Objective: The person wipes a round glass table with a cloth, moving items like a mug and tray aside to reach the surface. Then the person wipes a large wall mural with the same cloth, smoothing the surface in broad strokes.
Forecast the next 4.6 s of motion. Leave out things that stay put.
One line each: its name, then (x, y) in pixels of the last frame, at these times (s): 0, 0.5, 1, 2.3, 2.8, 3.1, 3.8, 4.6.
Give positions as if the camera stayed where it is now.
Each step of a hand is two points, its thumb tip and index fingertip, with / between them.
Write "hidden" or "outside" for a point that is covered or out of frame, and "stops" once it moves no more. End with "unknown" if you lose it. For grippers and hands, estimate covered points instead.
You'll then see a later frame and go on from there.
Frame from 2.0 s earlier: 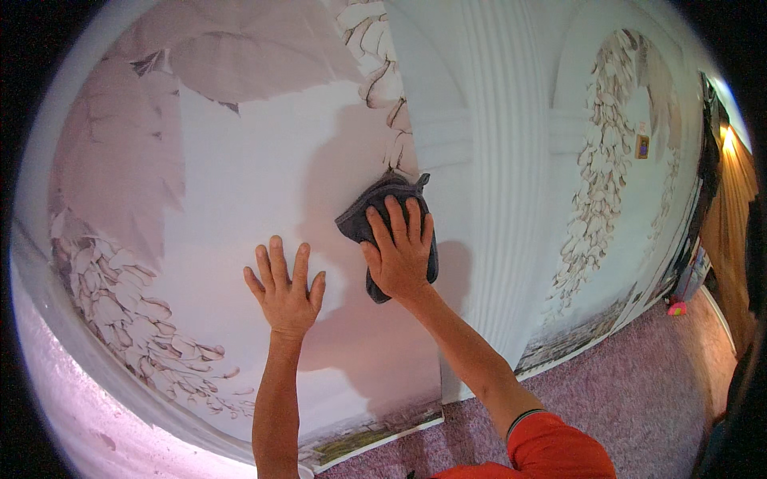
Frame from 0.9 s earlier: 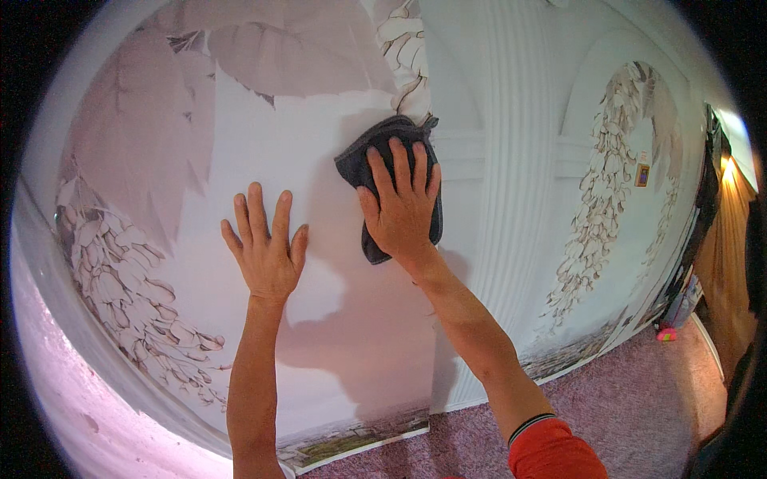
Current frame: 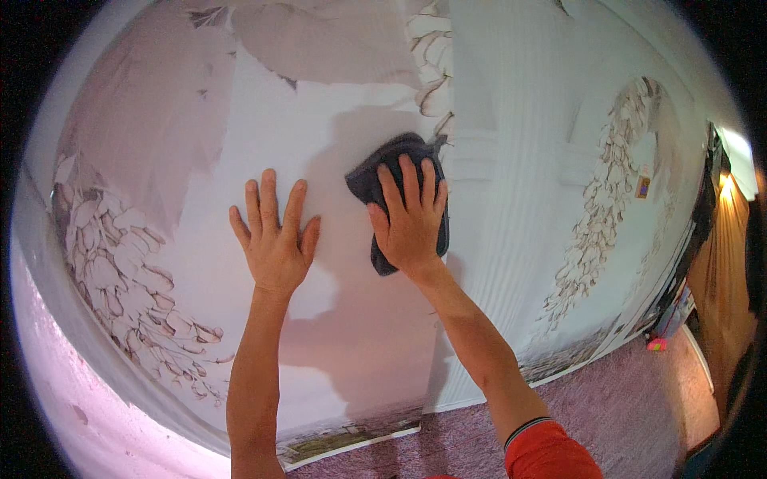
dark gray cloth: (403, 196) (378, 164) (367, 180) (352, 236) (348, 271) (338, 255) (336, 273) (336, 309)
right hand: (373, 206)/(382, 171) (349, 173)/(358, 135) (339, 192)/(342, 155) (323, 252)/(321, 218) (322, 286)/(317, 260) (311, 275)/(304, 244) (317, 289)/(307, 265) (331, 330)/(306, 323)

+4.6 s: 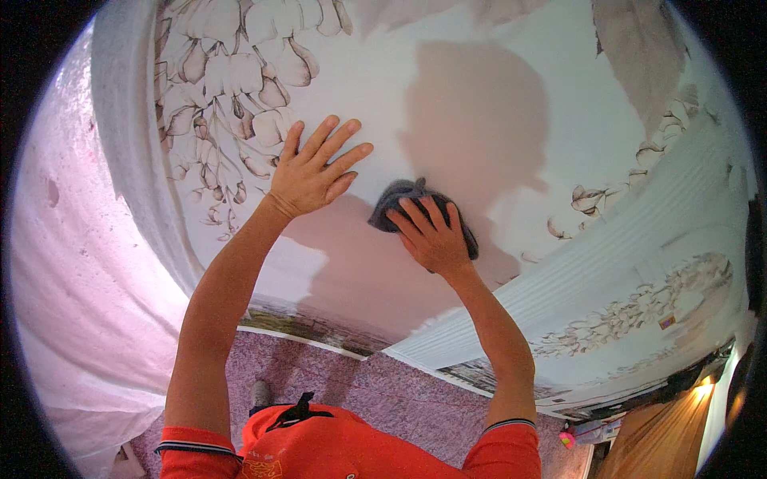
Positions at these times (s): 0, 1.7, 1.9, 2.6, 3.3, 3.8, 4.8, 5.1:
dark gray cloth: (424, 220) (433, 169) (419, 194) (418, 181) (400, 162) (385, 138) (347, 171) (338, 168)
left hand: (350, 173)/(368, 145) (348, 177)/(369, 151) (351, 179)/(371, 153) (320, 146)/(330, 113) (321, 150)/(332, 116) (312, 149)/(321, 117) (282, 158)/(286, 130) (281, 158)/(283, 128)
right hand: (402, 235)/(389, 213) (401, 178)/(410, 152) (389, 195)/(397, 171) (389, 177)/(410, 153) (370, 150)/(397, 130) (352, 134)/(378, 110) (318, 164)/(344, 144) (312, 162)/(336, 142)

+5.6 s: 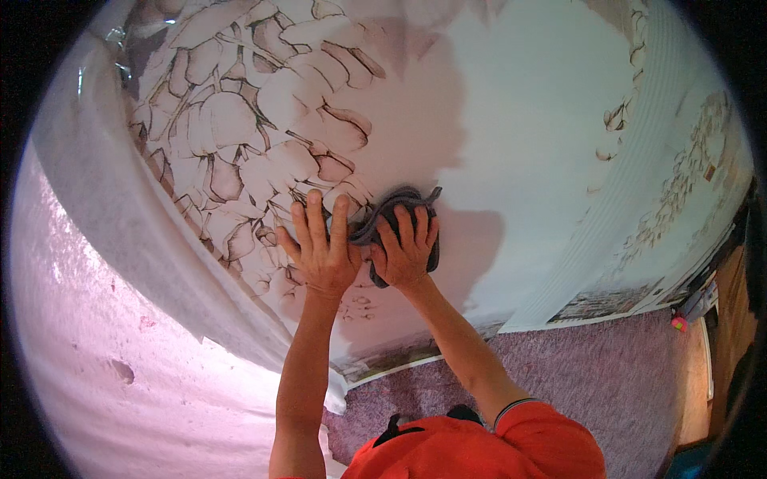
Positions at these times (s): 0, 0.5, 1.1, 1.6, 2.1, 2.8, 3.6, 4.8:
dark gray cloth: (401, 232) (400, 237) (406, 258) (400, 243) (370, 265) (344, 283) (382, 250) (304, 199)
left hand: (340, 232)/(339, 196) (331, 233)/(322, 203) (329, 237)/(317, 207) (323, 232)/(325, 202) (308, 229)/(308, 197) (298, 233)/(301, 204) (302, 235)/(303, 205) (328, 265)/(310, 245)
right hand: (374, 242)/(376, 218) (372, 248)/(374, 226) (390, 275)/(378, 261) (395, 265)/(375, 258) (370, 282)/(345, 280) (345, 305)/(320, 299) (373, 268)/(356, 259) (298, 224)/(270, 211)

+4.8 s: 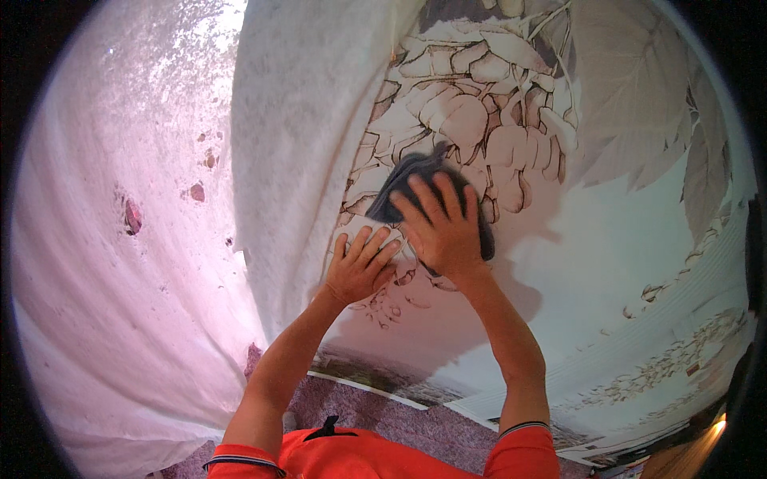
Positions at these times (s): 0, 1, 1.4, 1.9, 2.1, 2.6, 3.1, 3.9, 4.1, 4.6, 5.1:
dark gray cloth: (433, 208) (451, 148) (448, 155) (455, 135) (476, 91) (533, 111) (551, 137) (521, 190) (487, 238) (470, 245) (467, 248)
left hand: (391, 266)/(395, 242) (388, 266)/(391, 243) (395, 237)/(400, 208) (395, 229)/(399, 200) (395, 230)/(400, 200) (391, 227)/(395, 196) (395, 222)/(399, 191) (423, 189)/(439, 159) stops
right hand: (411, 222)/(401, 196) (412, 168)/(410, 128) (412, 169)/(402, 131) (414, 149)/(408, 109) (426, 106)/(430, 62) (488, 106)/(505, 69) (511, 128)/(529, 94) (482, 207)/(488, 172) (465, 258)/(452, 233) (443, 262)/(438, 237) (436, 264)/(434, 239)

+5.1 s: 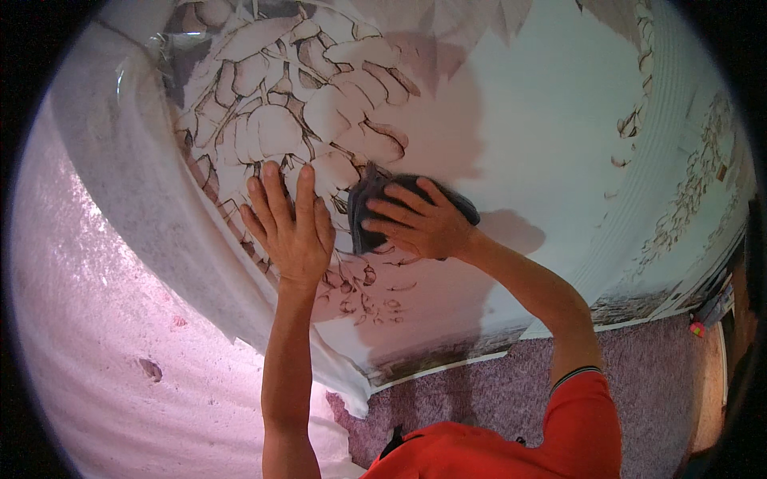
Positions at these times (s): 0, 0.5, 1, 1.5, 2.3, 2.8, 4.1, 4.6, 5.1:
dark gray cloth: (407, 212) (415, 224) (412, 229) (443, 243) (426, 132) (435, 156) (440, 157) (438, 170) (428, 182)
left hand: (315, 201)/(303, 168) (313, 200)/(302, 167) (313, 198)/(303, 166) (332, 165)/(325, 129) (333, 167)/(329, 130) (335, 167)/(330, 131) (358, 130)/(356, 92) (362, 161)/(352, 124) (364, 183)/(354, 147)
right hand: (392, 245)/(368, 227) (403, 249)/(379, 238) (385, 244)/(377, 223) (415, 253)/(410, 236) (388, 149)/(374, 118) (397, 167)/(403, 126) (405, 169)/(399, 135) (402, 183)/(400, 151) (393, 199)/(389, 170)

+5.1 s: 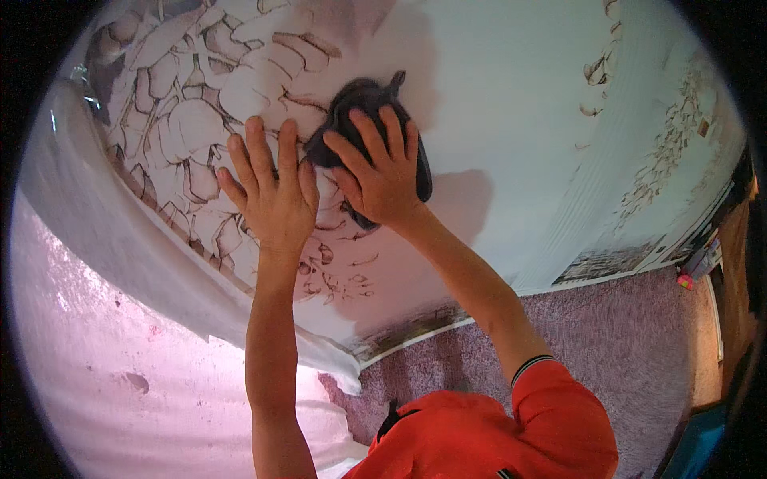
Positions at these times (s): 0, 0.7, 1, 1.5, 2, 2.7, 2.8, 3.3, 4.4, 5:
dark gray cloth: (373, 148) (387, 201) (389, 225) (383, 236) (357, 255) (395, 251) (425, 235) (409, 242) (405, 218) (395, 187)
left hand: (304, 159)/(288, 124) (319, 215)/(305, 188) (319, 217)/(302, 189) (314, 217)/(294, 189) (336, 217)/(333, 190) (344, 222)/(346, 199) (346, 224)/(349, 199) (345, 225)/(346, 200) (351, 231)/(354, 209) (349, 234)/(341, 215)
right hand: (337, 171)/(330, 141) (359, 220)/(349, 203) (362, 245)/(354, 228) (356, 254)/(349, 240) (340, 253)/(354, 233) (395, 237)/(419, 228) (426, 221)/(451, 214) (402, 230)/(428, 219) (375, 228)/(375, 208) (358, 214)/(353, 189)

